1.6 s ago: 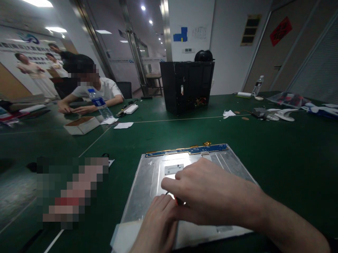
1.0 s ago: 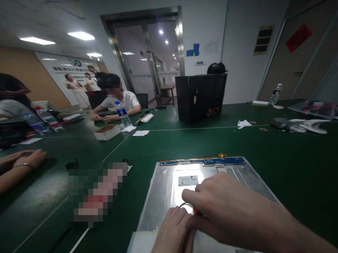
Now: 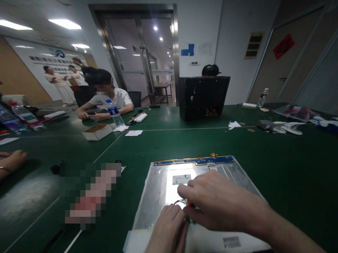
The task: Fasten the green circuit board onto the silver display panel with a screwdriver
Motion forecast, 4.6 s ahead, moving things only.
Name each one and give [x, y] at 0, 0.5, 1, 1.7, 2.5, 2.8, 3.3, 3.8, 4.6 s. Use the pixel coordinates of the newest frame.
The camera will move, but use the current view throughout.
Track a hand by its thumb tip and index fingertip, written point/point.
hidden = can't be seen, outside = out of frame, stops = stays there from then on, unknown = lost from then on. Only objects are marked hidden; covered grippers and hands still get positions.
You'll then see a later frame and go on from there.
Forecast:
orange and black screwdriver: [189, 203] [186, 202] [192, 203] [199, 205] [191, 198] [190, 200] [194, 194] stops
right hand: [188, 209]/[189, 205] [186, 209]/[182, 204] [185, 207]/[178, 196] [191, 204]/[189, 196] [183, 204]/[187, 196] [185, 205]/[187, 199] [186, 198]/[190, 193] [196, 204]/[189, 192] [195, 202]/[186, 190]

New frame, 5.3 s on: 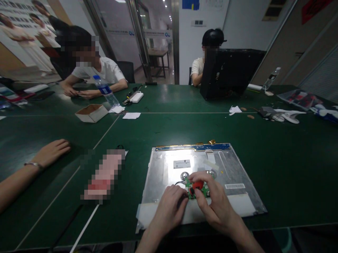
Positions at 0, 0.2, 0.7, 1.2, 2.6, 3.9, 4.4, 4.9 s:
orange and black screwdriver: [198, 186] [199, 191] [197, 189] [196, 199] [193, 189] [195, 190] [196, 190] [199, 190]
right hand: [196, 192]/[192, 183] [191, 194]/[190, 191] [195, 197]/[190, 183] [189, 202]/[189, 199] [195, 195]/[187, 181] [193, 197]/[189, 183] [194, 196]/[190, 184] [197, 196]/[195, 184]

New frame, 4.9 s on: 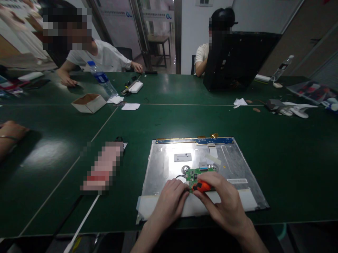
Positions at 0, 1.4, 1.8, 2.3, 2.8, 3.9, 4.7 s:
orange and black screwdriver: [202, 187] [227, 138] [228, 140] [229, 139] [230, 139] [235, 138] [238, 147]
left hand: [186, 192]/[189, 193] [186, 157]/[189, 158] [189, 156]/[191, 159] [211, 163]/[210, 165] [212, 165]/[214, 166] [214, 166]/[215, 168] [212, 167]/[216, 168]
right hand: [199, 193]/[197, 180] [226, 137]/[229, 138] [227, 139]/[229, 140] [232, 135]/[232, 138] [231, 136]/[232, 137] [238, 135]/[238, 134] [234, 146]/[242, 136]

